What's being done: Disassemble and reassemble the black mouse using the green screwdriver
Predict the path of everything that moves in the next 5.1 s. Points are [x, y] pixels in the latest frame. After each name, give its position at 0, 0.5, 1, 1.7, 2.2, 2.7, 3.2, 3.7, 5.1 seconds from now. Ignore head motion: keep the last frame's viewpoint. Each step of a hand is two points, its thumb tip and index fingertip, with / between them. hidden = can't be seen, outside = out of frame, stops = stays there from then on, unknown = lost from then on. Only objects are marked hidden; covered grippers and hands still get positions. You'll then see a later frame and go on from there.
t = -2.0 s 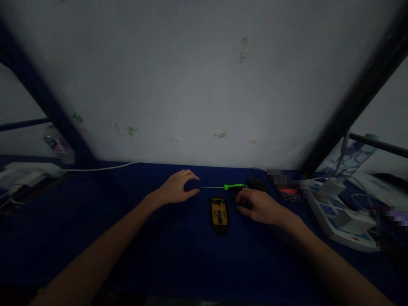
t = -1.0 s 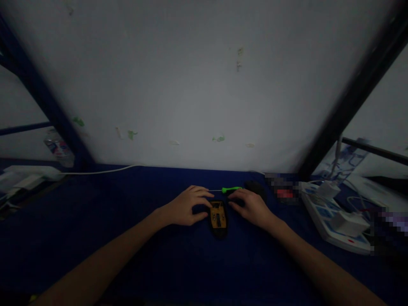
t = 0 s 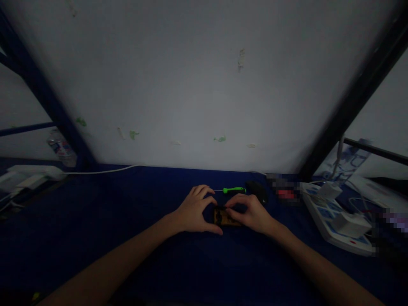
left hand: [221, 238]/[218, 206] [216, 218]/[216, 213] [218, 217]/[216, 217] [219, 216]/[217, 217] [217, 215]/[217, 215] [217, 213]/[216, 214] [216, 216]/[214, 217] [215, 216]/[214, 214] [215, 228]/[215, 219]
right hand: [228, 210]/[225, 209] [223, 216]/[220, 214] [222, 216]/[220, 216] [223, 218]/[222, 220] [224, 216]/[220, 216] [225, 214]/[219, 208] [225, 217]/[220, 211] [226, 216]/[219, 213] [236, 203]/[231, 204]

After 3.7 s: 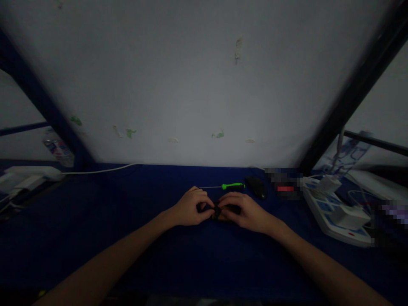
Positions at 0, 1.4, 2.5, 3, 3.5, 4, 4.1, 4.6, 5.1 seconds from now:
black mouse base with orange circuit board: [221, 215] [225, 214] [223, 216] [223, 218] [225, 223] stops
black mouse top cover: [256, 187] [256, 187] [253, 184] [253, 186] [246, 191] [254, 182] [255, 180] [233, 203] [228, 211]
left hand: [213, 212]/[212, 210] [213, 224]/[213, 215] [213, 231]/[212, 207] [211, 233]/[212, 208] [213, 240]/[214, 212] [214, 239]/[215, 212] [215, 238]/[215, 211] [214, 234]/[213, 209] [213, 232]/[214, 207]
right hand: [224, 212]/[218, 209] [235, 199]/[229, 200] [250, 181]/[244, 177] [251, 185]/[244, 183] [239, 189]/[236, 189] [250, 185]/[251, 179] [251, 181]/[251, 175] [235, 216]/[228, 197] [230, 229]/[220, 210]

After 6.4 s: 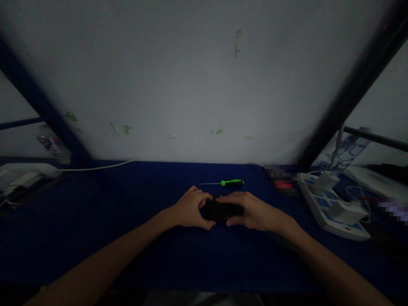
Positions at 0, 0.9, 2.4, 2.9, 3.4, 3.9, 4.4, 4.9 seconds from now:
black mouse base with orange circuit board: [221, 216] [219, 210] [207, 207] stops
black mouse top cover: [222, 209] [219, 203] [207, 202] stops
green and black screwdriver: hidden hidden [230, 183] [236, 173] [246, 171] [250, 172] [249, 176] [248, 178]
left hand: [213, 228]/[213, 205] [216, 221]/[220, 195] [210, 215]/[213, 198] stops
right hand: [228, 226]/[214, 201] [226, 211]/[220, 198] [236, 185]/[234, 175] [241, 174]/[240, 170] [251, 168]/[251, 161] [254, 167]/[255, 160] [258, 167]/[255, 160] [255, 169]/[252, 162]

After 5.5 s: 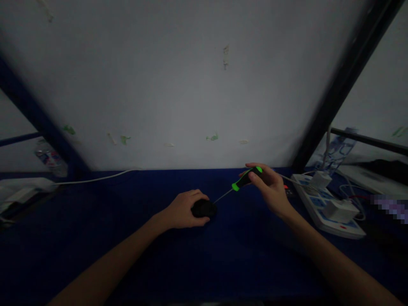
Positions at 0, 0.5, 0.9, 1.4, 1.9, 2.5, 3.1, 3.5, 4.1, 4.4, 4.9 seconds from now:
right hand: [248, 173]/[246, 166] [249, 173]/[246, 166] [247, 175]/[245, 167] [245, 175]/[243, 168] [246, 171]/[243, 169] [247, 167]/[246, 172] [252, 165]/[249, 166] [249, 168]/[247, 167] [249, 169]/[247, 167] [247, 171]/[246, 166] [247, 186]/[242, 168]

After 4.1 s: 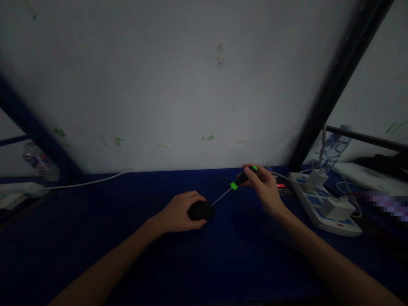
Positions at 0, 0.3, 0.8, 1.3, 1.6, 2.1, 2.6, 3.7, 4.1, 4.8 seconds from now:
black mouse base with orange circuit board: [200, 216] [201, 215] [200, 213] [197, 208] [197, 207] [202, 205] [206, 207] stops
black mouse top cover: [200, 211] [201, 210] [199, 208] [197, 204] [197, 203] [203, 200] [207, 202] stops
green and black screwdriver: [240, 180] [239, 182] [231, 186] [225, 192] [224, 193] [221, 203] [220, 204] [216, 218] [227, 197] [230, 190]
left hand: [204, 223]/[207, 206] [204, 223]/[206, 206] [201, 218]/[205, 203] [199, 214]/[202, 198] [198, 214]/[202, 198] [205, 211]/[207, 194] [211, 212]/[212, 197] stops
right hand: [245, 168]/[243, 167] [244, 171]/[243, 166] [244, 186]/[238, 168] [239, 194]/[233, 180] [240, 196]/[232, 182] [234, 211]/[225, 201] [236, 216]/[223, 205] [227, 235]/[211, 230] [240, 202]/[230, 188] [243, 194]/[237, 179]

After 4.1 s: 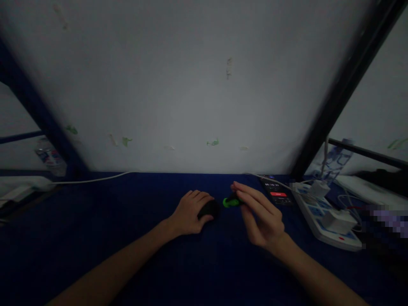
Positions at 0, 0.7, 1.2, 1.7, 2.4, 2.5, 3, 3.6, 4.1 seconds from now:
green and black screwdriver: [231, 201] [233, 195] [234, 195] [237, 194] [237, 194] [237, 194] [238, 194] [243, 201] [239, 201]
right hand: [243, 208]/[235, 193] [246, 200]/[242, 185] [244, 199]/[243, 184] [246, 195]/[248, 181] [254, 196]/[248, 182] [251, 194]/[247, 181] [246, 194]/[250, 183] [248, 204]/[245, 190] [251, 203]/[243, 190]

